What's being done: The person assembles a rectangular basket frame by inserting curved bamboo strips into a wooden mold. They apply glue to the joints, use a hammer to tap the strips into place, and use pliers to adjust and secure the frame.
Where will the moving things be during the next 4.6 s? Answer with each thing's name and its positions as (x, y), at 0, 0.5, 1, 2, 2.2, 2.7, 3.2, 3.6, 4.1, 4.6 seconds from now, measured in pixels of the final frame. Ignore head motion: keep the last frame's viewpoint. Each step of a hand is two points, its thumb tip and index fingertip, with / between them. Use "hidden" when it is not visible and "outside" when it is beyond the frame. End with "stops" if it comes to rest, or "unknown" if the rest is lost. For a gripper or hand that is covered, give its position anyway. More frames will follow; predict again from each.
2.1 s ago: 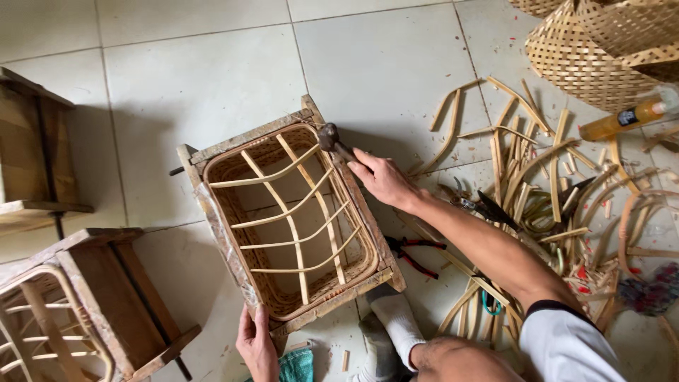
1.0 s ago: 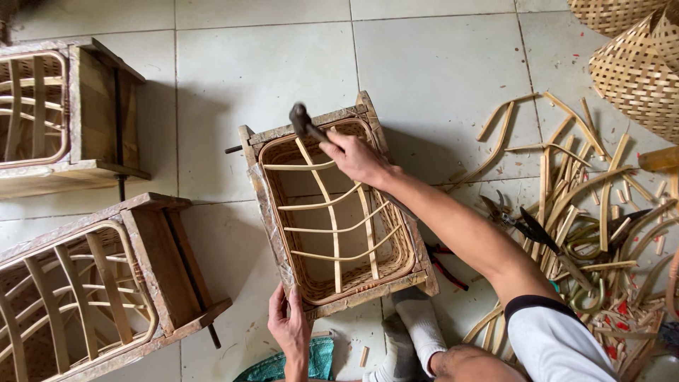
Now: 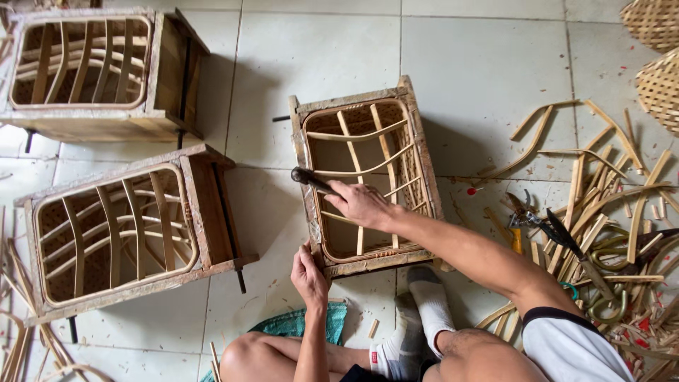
hammer with dark handle: (323, 187) (347, 254) (473, 266) (488, 314) (488, 310) (487, 300) stops
red and black pliers: (473, 255) (473, 255) (473, 255) (473, 255) (473, 255) (469, 251) (479, 255) (516, 229) (338, 157) (328, 164)
left hand: (302, 250)/(311, 241) (296, 259)/(309, 247) (361, 291)/(347, 268) (375, 269)/(355, 253) (376, 270)/(356, 253) (377, 272)/(355, 255) (374, 284)/(359, 265) (303, 226)/(296, 216) (315, 188)/(303, 176) (317, 185)/(305, 171)
right hand: (331, 195)/(327, 188) (353, 260)/(349, 255) (470, 278)/(471, 281) (483, 318)/(489, 310) (479, 323)/(483, 310) (458, 257)/(476, 226) (473, 264)/(480, 246) (510, 292)/(501, 284) (375, 177)/(378, 171) (364, 182)/(365, 178)

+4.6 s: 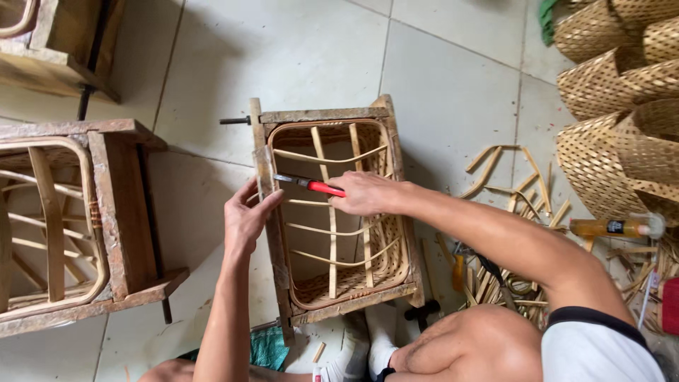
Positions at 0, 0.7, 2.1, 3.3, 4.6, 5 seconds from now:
wooden mold with basket and thin bamboo strips: (334, 210) (337, 221) (339, 233) (329, 235) (335, 231) (326, 227)
red and black pliers: (312, 185) (353, 165) (356, 177) (421, 170) (403, 168) (403, 168)
left hand: (280, 194)/(265, 174) (294, 125)/(298, 112) (289, 165)/(280, 149) (283, 161)/(327, 138) (256, 165)/(261, 155) (259, 173)/(292, 156)
right hand: (336, 202)/(334, 195) (357, 181)/(346, 177) (366, 196)/(353, 194) (376, 154)/(381, 147) (301, 179)/(314, 187) (303, 176)/(297, 183)

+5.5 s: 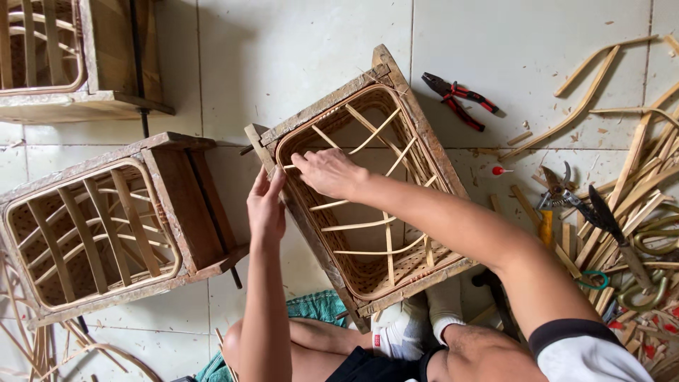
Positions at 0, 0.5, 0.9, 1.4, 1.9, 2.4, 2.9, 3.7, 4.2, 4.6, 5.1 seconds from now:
wooden mold with basket and thin bamboo strips: (366, 191) (367, 192) (364, 196) (369, 198) (365, 173) (385, 207) (383, 222) (375, 223) (377, 224) (373, 224) (376, 217)
hammer with dark handle: (496, 296) (496, 296) (496, 296) (496, 296) (496, 296) (510, 309) (506, 300) (397, 170) (411, 171) (403, 170) (324, 195)
left hand: (276, 170)/(268, 158) (282, 166)/(274, 158) (275, 166)/(255, 157) (281, 146)/(260, 146) (258, 186)/(248, 193) (297, 269)/(286, 278) (319, 305)/(310, 309) (307, 140)/(303, 170) (306, 143)/(304, 176) (290, 155)/(288, 167) (308, 269)/(295, 250)
right hand: (294, 168)/(294, 154) (289, 164)/(289, 156) (457, 243)/(481, 197) (479, 249)/(484, 214) (482, 129)/(480, 105) (495, 296)/(511, 276) (492, 299)/(508, 284) (417, 180)/(414, 180) (421, 176)/(415, 151) (406, 180)/(400, 165) (342, 203)/(332, 176)

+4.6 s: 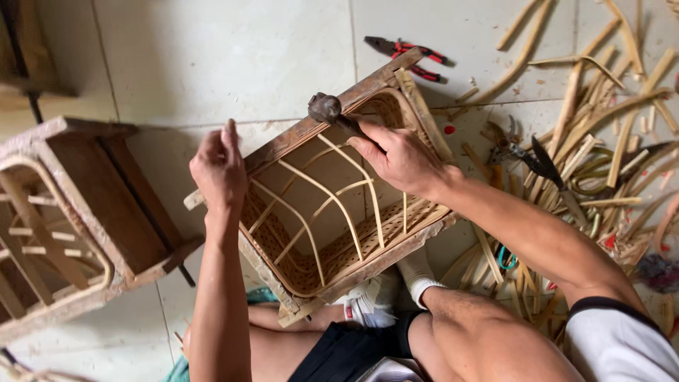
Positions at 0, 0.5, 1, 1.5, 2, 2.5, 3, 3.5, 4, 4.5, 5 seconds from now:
wooden mold with basket and thin bamboo strips: (327, 193) (329, 186) (331, 177) (328, 183) (323, 185) (327, 180) (327, 182) (317, 187) (315, 198) (321, 202) (337, 194)
hammer with dark handle: (348, 126) (267, 162) (228, 231) (413, 264) (484, 236) (423, 267) (471, 267) (462, 263) stops
red and black pliers: (405, 53) (405, 53) (405, 53) (405, 53) (405, 53) (405, 53) (405, 53) (405, 53) (405, 53) (407, 64) (470, 46)
left hand: (227, 127)/(228, 142) (265, 249)/(249, 232) (252, 275)/(264, 256) (304, 306)/(292, 291) (326, 296)/(328, 275) (321, 290)/(332, 271) (337, 283)/(317, 260) (317, 291)/(304, 274) (235, 217)/(229, 207) (287, 143)/(278, 127) (323, 131)/(313, 112)
right hand: (356, 143)/(348, 128) (292, 174)/(277, 146) (261, 232)/(244, 204) (423, 255)/(413, 233) (474, 248)/(472, 234) (426, 274)/(411, 245) (470, 292)/(475, 275) (466, 248)/(468, 237) (499, 202)/(493, 171) (423, 91)/(434, 48) (468, 74)/(467, 83)

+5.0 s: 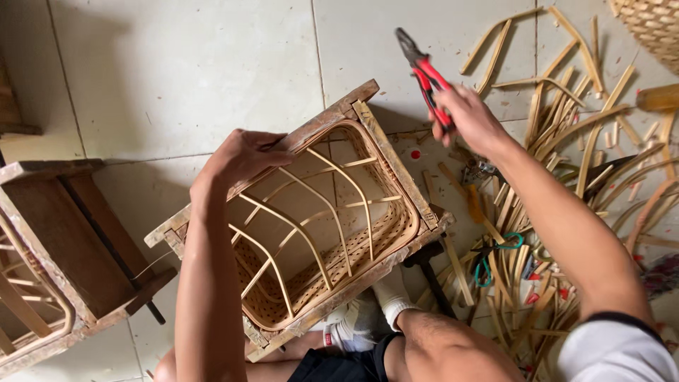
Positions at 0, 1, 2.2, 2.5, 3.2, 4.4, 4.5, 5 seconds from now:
wooden mold with basket and thin bamboo strips: (308, 221) (299, 223) (293, 225) (288, 228) (282, 229) (282, 229) (282, 229) (284, 223)
red and black pliers: (426, 76) (365, 152) (337, 169) (341, 169) (301, 189) (264, 196) stops
left hand: (290, 160)/(281, 140) (305, 146)/(300, 125) (275, 158)/(267, 138) (277, 157)/(269, 140) (230, 258)/(209, 241) (109, 313)/(113, 307) (146, 301)/(150, 294) (238, 247)/(223, 233)
right hand: (428, 101)/(429, 108) (394, 180)/(374, 170) (359, 194)/(350, 182) (363, 192)/(359, 196) (324, 212)/(315, 204) (280, 214)/(281, 205) stops

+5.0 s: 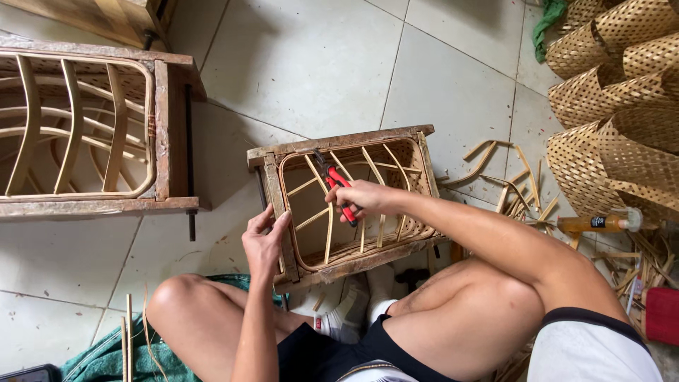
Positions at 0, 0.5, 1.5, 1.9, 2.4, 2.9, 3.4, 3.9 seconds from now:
wooden mold with basket and thin bamboo strips: (350, 202) (351, 200) (350, 206) (349, 205) (349, 205) (349, 205) (349, 205) (330, 215)
red and black pliers: (336, 184) (319, 217) (341, 189) (318, 198) (315, 188) (457, 219) (452, 249) (447, 278)
left hand: (285, 218)/(270, 206) (295, 241)/(274, 224) (263, 161)/(263, 162) (244, 171)/(250, 174) (222, 255)/(204, 246) (259, 201)/(248, 189) (308, 264)/(306, 257) (311, 305)/(333, 281)
right hand: (341, 198)/(331, 202) (348, 237)/(352, 231) (354, 211)/(339, 209) (328, 221)/(312, 218) (318, 210)/(310, 210) (450, 239)/(443, 235) (438, 343)/(423, 326) (437, 345)/(430, 327)

